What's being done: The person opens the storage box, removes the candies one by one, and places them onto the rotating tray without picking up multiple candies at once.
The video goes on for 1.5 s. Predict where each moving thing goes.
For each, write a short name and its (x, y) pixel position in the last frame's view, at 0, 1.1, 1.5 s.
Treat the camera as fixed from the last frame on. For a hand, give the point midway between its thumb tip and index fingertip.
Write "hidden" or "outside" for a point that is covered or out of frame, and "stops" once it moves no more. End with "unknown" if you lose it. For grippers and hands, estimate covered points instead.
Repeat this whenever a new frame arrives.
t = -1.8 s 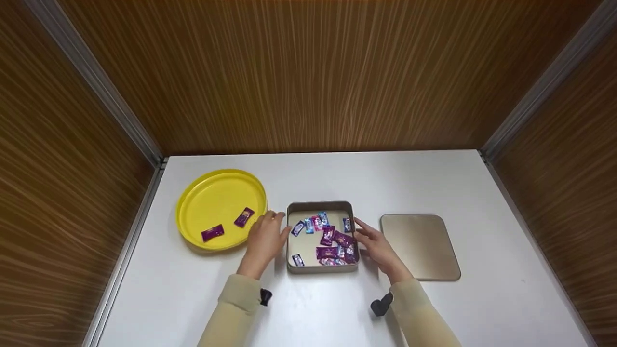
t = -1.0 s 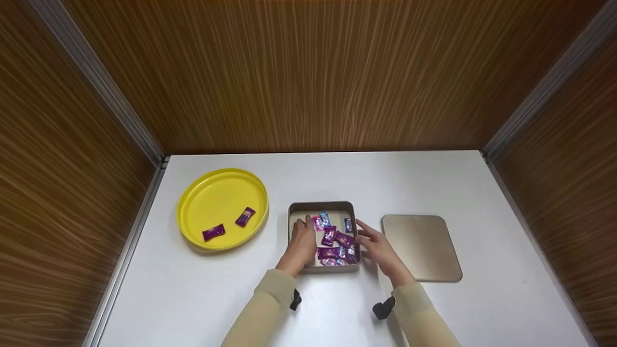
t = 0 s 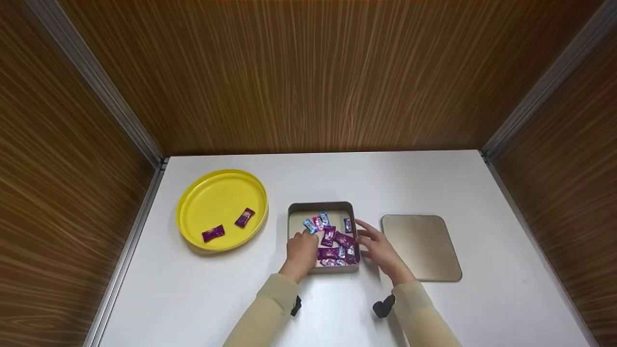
left hand: (316, 242) (317, 240) (297, 226)

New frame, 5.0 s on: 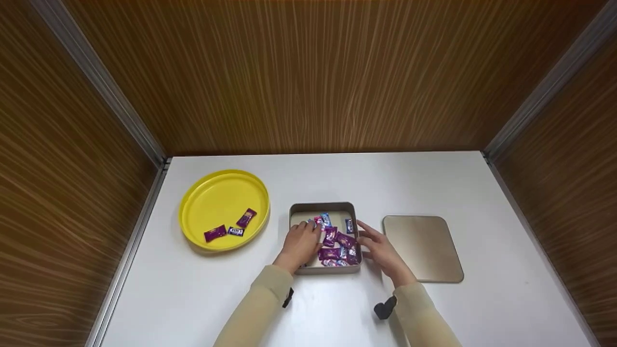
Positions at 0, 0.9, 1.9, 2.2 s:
light blue candy: hidden hidden (315, 238) (293, 230)
left hand: (326, 231) (318, 237) (320, 235) (299, 227)

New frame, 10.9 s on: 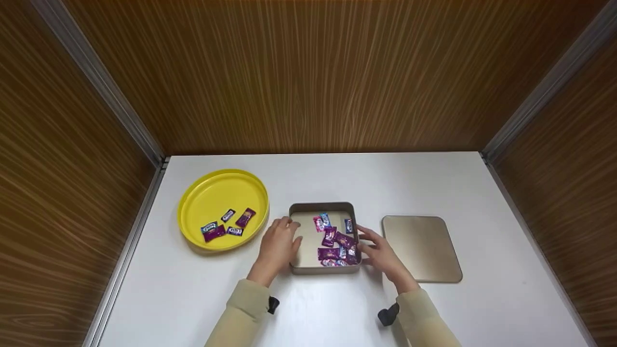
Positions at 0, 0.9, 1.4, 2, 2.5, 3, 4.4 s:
pink candy: (318, 224) (318, 224) (317, 221) hidden hidden hidden (275, 220)
left hand: (305, 228) (324, 229) (323, 229) (320, 237) (322, 238) (320, 238) (281, 220)

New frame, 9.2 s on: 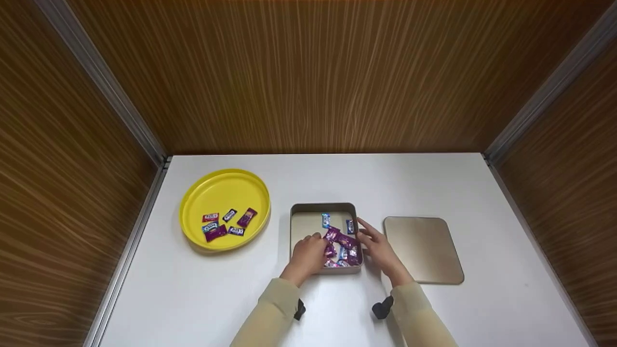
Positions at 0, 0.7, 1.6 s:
purple candy: (330, 251) (321, 242) (261, 215)
left hand: (329, 250) (324, 244) (266, 214)

